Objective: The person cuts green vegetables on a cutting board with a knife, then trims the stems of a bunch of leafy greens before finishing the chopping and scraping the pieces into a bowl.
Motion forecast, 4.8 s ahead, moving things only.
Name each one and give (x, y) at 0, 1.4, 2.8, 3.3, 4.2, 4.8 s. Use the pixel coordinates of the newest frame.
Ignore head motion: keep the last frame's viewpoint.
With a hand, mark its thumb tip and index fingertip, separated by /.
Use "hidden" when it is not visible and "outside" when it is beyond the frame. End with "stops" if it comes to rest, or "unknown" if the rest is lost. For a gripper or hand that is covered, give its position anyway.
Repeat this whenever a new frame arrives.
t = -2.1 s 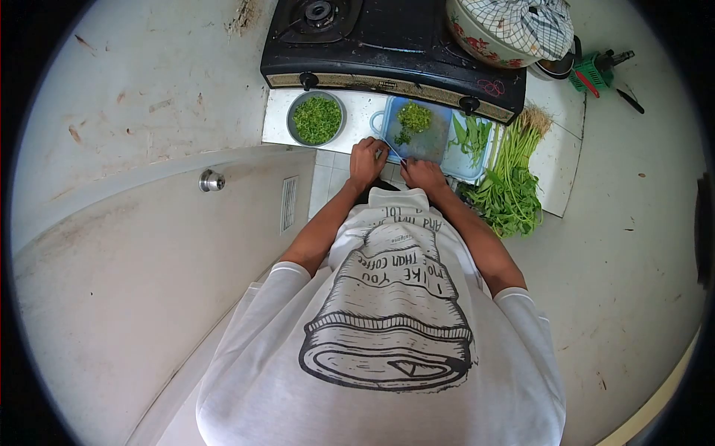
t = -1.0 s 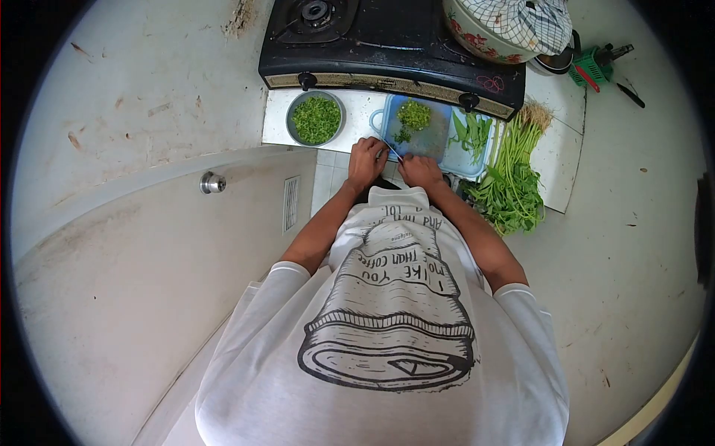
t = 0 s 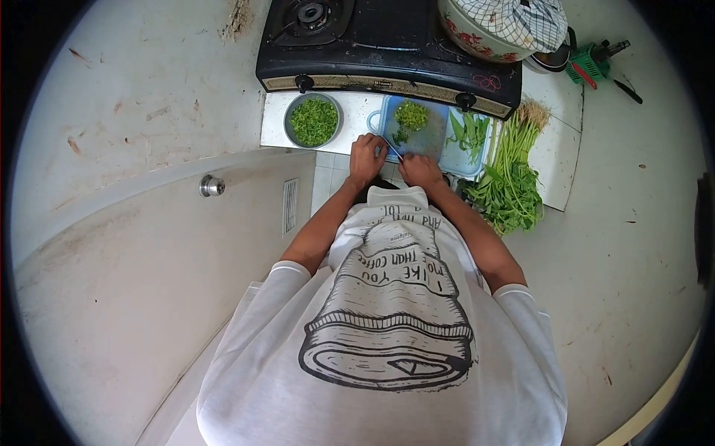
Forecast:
small bundle of green leaves: (379, 149) (378, 152) (375, 147) (374, 137) (378, 138) (382, 132)
left hand: (386, 148)/(383, 146) (380, 153)/(384, 149) (378, 145)/(383, 141) (380, 139)/(383, 134) (383, 138)/(384, 134) (384, 132)/(385, 128)

